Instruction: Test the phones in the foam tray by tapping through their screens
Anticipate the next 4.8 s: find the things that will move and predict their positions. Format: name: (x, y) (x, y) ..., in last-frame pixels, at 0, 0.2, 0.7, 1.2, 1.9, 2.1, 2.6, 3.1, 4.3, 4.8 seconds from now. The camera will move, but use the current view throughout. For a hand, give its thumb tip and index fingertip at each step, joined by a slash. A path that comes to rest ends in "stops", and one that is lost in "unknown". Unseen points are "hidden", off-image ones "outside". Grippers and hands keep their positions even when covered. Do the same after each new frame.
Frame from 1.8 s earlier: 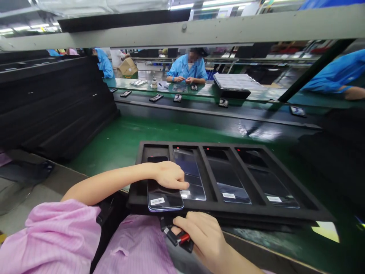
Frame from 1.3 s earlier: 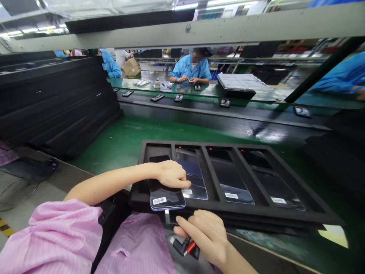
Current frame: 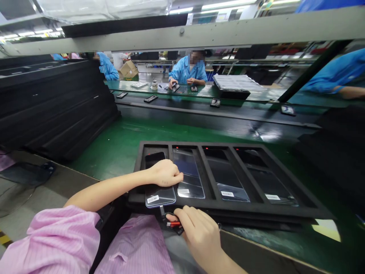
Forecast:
smartphone with white label: (159, 183) (159, 180) (159, 183) (148, 191) (141, 194) stops
smartphone with white label: (188, 173) (188, 173) (188, 173) (188, 173) (193, 173) (195, 177) (191, 176) (188, 185) (182, 187) (182, 187)
bunch of black and red USB cables: (174, 224) (176, 220) (178, 219) (204, 222) (240, 226) (235, 224) (228, 218) (329, 251) (276, 241) (268, 235)
left hand: (182, 176)/(170, 180) (182, 174)/(171, 178) (183, 174)/(171, 182) (191, 184)/(180, 187) (228, 180)/(210, 181) (233, 182)/(213, 187) (230, 186)/(212, 191) (227, 195)/(214, 198) (276, 208)/(256, 204) (275, 208)/(256, 203)

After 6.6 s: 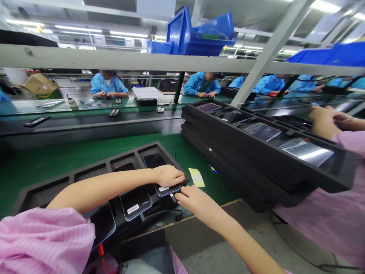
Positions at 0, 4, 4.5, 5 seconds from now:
bunch of black and red USB cables: (177, 207) hidden hidden (126, 236)

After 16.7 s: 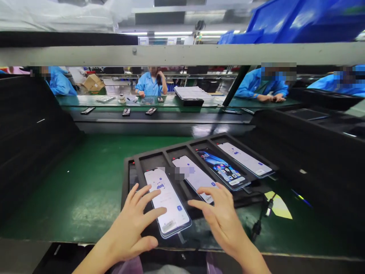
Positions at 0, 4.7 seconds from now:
right hand: (201, 209)/(185, 203) (281, 169)/(273, 165)

